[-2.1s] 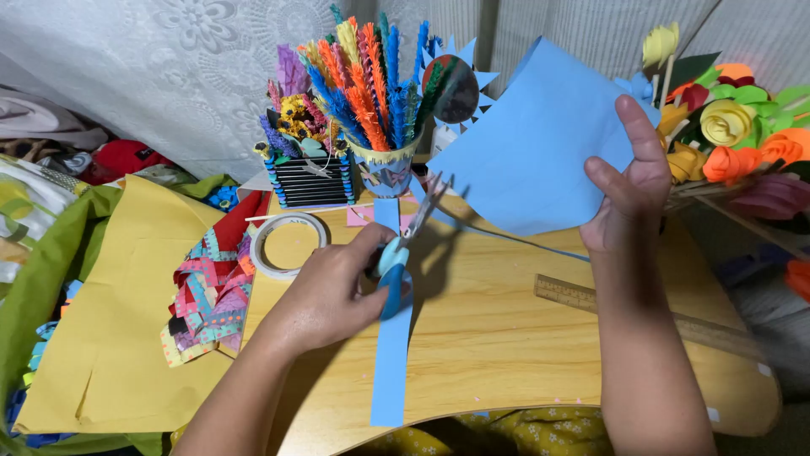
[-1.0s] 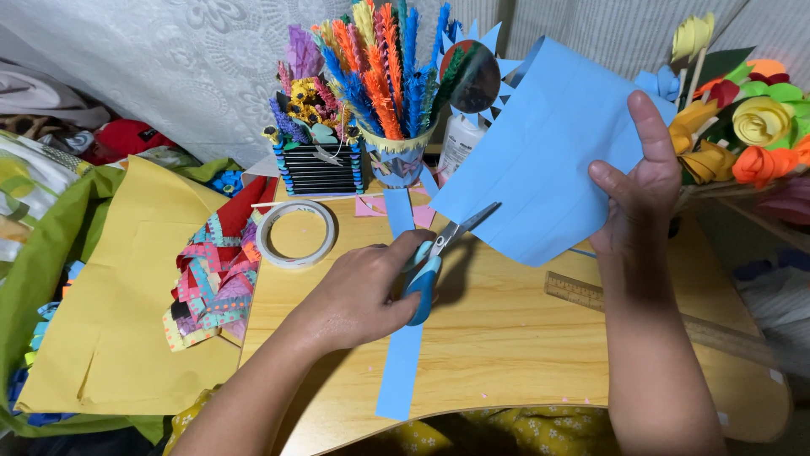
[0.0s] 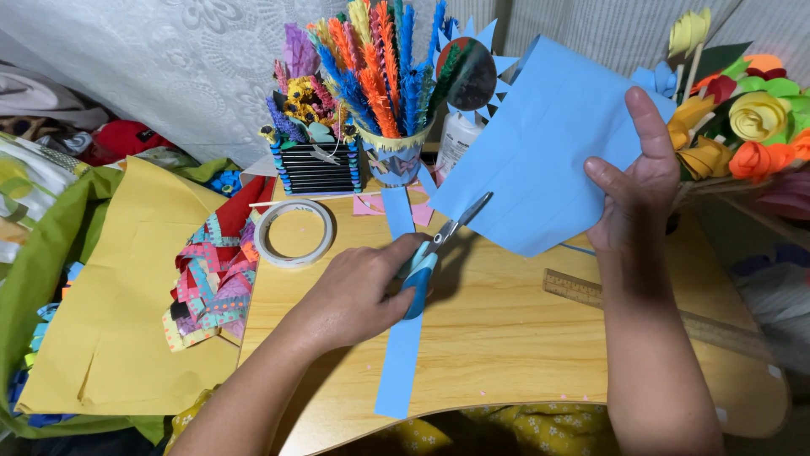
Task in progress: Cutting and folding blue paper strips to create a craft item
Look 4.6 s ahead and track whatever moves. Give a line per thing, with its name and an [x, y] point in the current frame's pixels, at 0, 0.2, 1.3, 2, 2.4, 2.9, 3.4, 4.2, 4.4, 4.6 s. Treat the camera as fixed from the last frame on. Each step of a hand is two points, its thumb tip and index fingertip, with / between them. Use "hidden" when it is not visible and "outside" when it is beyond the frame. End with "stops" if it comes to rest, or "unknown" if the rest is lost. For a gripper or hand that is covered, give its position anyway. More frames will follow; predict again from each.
blue-handled scissors: [434, 244] [433, 243] [431, 251] [432, 255] [440, 253] [442, 254] stops
blue paper sheet: [547, 151] [547, 149] [530, 155] [529, 158] [519, 159] [522, 162] [532, 165] stops
left hand: [412, 287]/[422, 259] [410, 286]/[421, 260] [416, 283]/[425, 257] [413, 286]/[421, 267] [418, 288]/[415, 285] [428, 281]/[410, 292] [432, 283]/[407, 290] [429, 287]/[422, 289] [431, 287]/[426, 293] [423, 291]/[431, 293]
right hand: [591, 164]/[637, 93] [592, 164]/[637, 94] [560, 168]/[613, 101] [547, 175]/[605, 104] [534, 182]/[591, 109] [535, 182]/[593, 108] [566, 184]/[607, 116] [555, 199]/[602, 138] stops

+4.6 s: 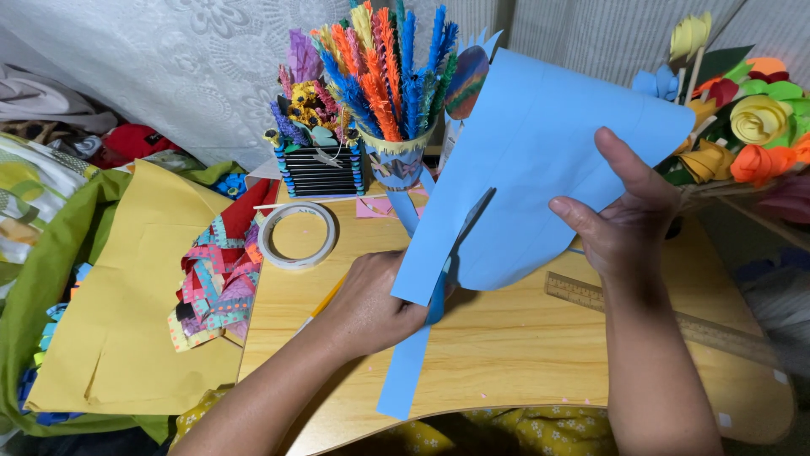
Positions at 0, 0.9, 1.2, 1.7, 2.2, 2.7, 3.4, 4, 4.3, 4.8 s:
blue-handled scissors: [448, 257] [447, 255] [447, 254] [459, 246] [456, 244] [454, 236] [446, 245] stops
blue paper sheet: [532, 162] [531, 163] [531, 165] [534, 169] [530, 166] [528, 162] [522, 157] [511, 161] stops
left hand: [424, 292]/[432, 294] [433, 296]/[429, 297] [426, 295]/[440, 289] [425, 311]/[430, 288] [434, 302]/[437, 285] [426, 300]/[442, 280] [417, 304]/[436, 294] [424, 297]/[442, 288] [419, 295]/[438, 291] [428, 287]/[426, 284]
right hand: [553, 197]/[602, 137] [536, 208]/[573, 150] [537, 208]/[575, 149] [550, 206]/[590, 147] [542, 210]/[591, 149] [557, 197]/[585, 157] [535, 206]/[578, 135] [525, 212]/[556, 143] [520, 215]/[551, 146] [536, 203]/[560, 154]

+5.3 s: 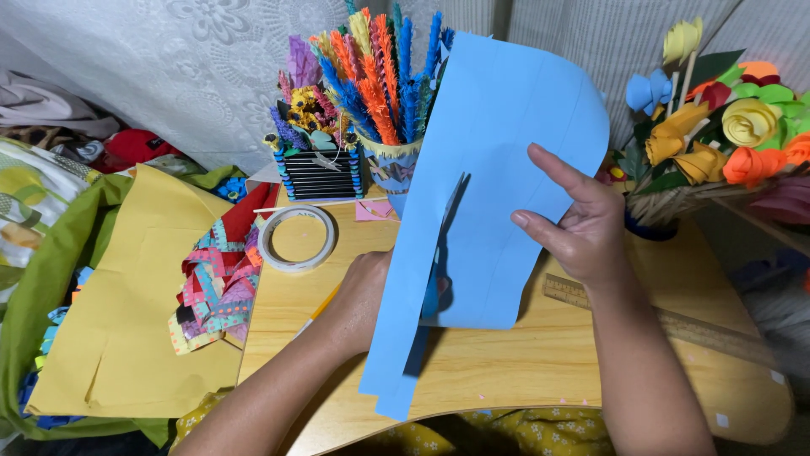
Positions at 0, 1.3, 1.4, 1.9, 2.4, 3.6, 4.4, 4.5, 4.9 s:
blue-handled scissors: [440, 243] [438, 241] [438, 241] [435, 240] [436, 238] [422, 233] [415, 231] stops
blue paper sheet: [497, 177] [491, 190] [491, 190] [482, 204] [483, 202] [464, 227] [457, 237] stops
left hand: [429, 283]/[428, 284] [428, 285]/[427, 281] [427, 285]/[427, 281] [438, 280]/[429, 274] [437, 276]/[429, 277] [431, 264]/[420, 273] [425, 250]/[414, 261] [424, 253]/[415, 260] [419, 248]/[411, 255]
right hand: [512, 211]/[540, 143] [515, 208]/[536, 152] [514, 208]/[537, 153] [516, 207]/[536, 157] [502, 211]/[525, 153] [481, 231]/[497, 177] [471, 237]/[481, 183] stops

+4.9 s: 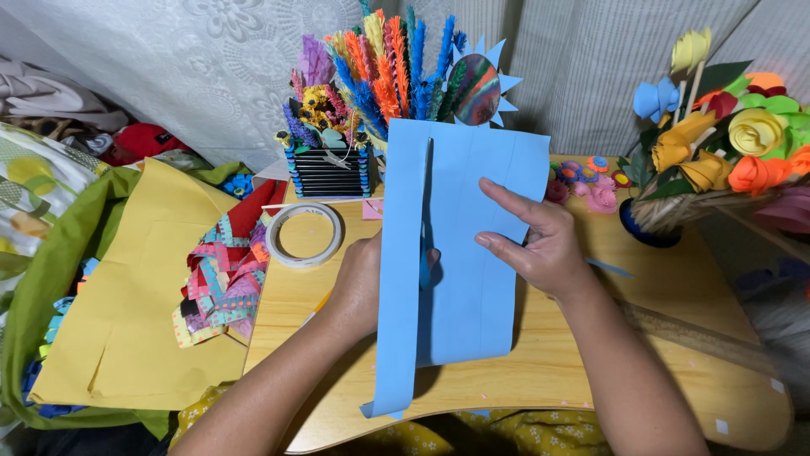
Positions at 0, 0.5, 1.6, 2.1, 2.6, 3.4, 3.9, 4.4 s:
blue-handled scissors: [424, 228] [418, 225] [448, 238] [420, 236] [392, 201] [438, 253] stops
blue paper sheet: [468, 238] [466, 245] [514, 182] [524, 175] [523, 172] [555, 149] [547, 155] [534, 160]
long blue paper strip: hidden hidden [404, 307] [429, 324] [444, 338] stops
left hand: [426, 247]/[418, 254] [421, 244]/[414, 249] [449, 269]/[435, 267] [390, 263]/[389, 241] [387, 250]/[377, 205] [413, 299]/[423, 267] [415, 298]/[425, 257] [417, 295]/[431, 252]
right hand: [479, 237]/[487, 186] [473, 242]/[476, 192] [527, 198]/[566, 127] [525, 184]/[567, 133] [531, 181]/[560, 154] [562, 171]/[635, 107] [549, 178]/[622, 109] [533, 185]/[602, 115]

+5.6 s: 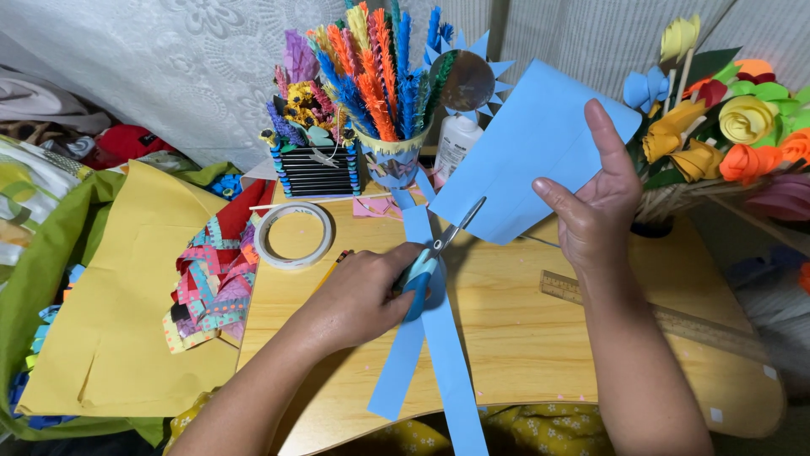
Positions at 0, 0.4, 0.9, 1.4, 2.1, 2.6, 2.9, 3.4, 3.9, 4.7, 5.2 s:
blue-handled scissors: [433, 252] [432, 249] [434, 248] [435, 254] [434, 252] [436, 256] [437, 256] [438, 259] [450, 245] [446, 253] [445, 256]
blue paper sheet: [529, 155] [518, 160] [521, 156] [514, 163] [514, 158] [506, 165] [505, 166] [507, 167] [502, 187] stops
left hand: [408, 290]/[425, 258] [413, 292]/[428, 252] [414, 288]/[428, 251] [416, 293]/[426, 262] [413, 289]/[423, 260] [415, 289]/[425, 242] [415, 288]/[415, 277] [418, 283]/[411, 283] [410, 294]/[419, 270] [415, 285]/[408, 292] [412, 286]/[407, 290]
right hand: [527, 178]/[596, 108] [515, 187]/[578, 114] [517, 186]/[581, 113] [504, 196]/[565, 120] [508, 198]/[565, 119] [502, 209]/[549, 131] [502, 207]/[548, 126] [498, 209]/[544, 131] [499, 222]/[537, 145] [501, 221]/[550, 139] [519, 199]/[567, 127]

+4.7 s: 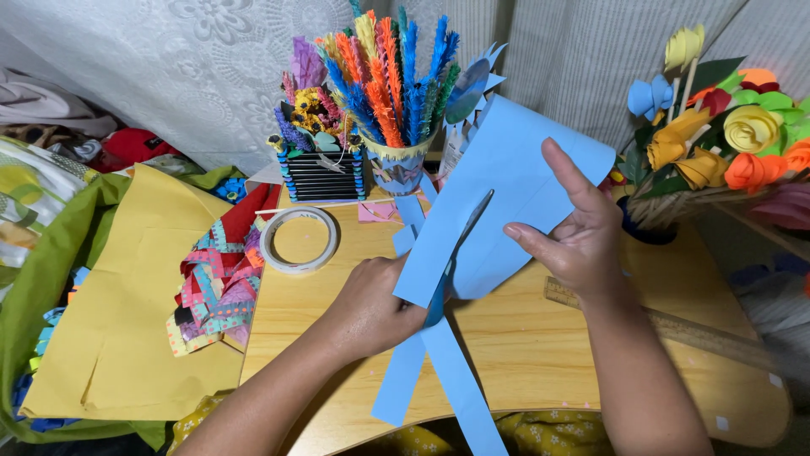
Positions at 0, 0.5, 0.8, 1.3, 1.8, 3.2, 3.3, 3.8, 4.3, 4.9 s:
blue paper sheet: [513, 190] [513, 190] [512, 190] [513, 190] [517, 192] [501, 181] [500, 181] [499, 186] [494, 206] [505, 181]
left hand: [422, 290]/[414, 297] [418, 291]/[413, 296] [437, 293]/[430, 286] [435, 299]/[429, 290] [435, 299]/[432, 292] [433, 307]/[429, 288] [437, 305]/[431, 292] [437, 301]/[433, 292] [438, 301]/[433, 293] [427, 293]/[426, 297]
right hand: [507, 227]/[556, 147] [525, 206]/[572, 135] [506, 223]/[557, 143] [507, 225]/[554, 146] [520, 221]/[556, 161] [488, 225]/[519, 159] [488, 225]/[519, 159] [492, 224]/[521, 159] [500, 236]/[528, 154] [503, 234]/[532, 154]

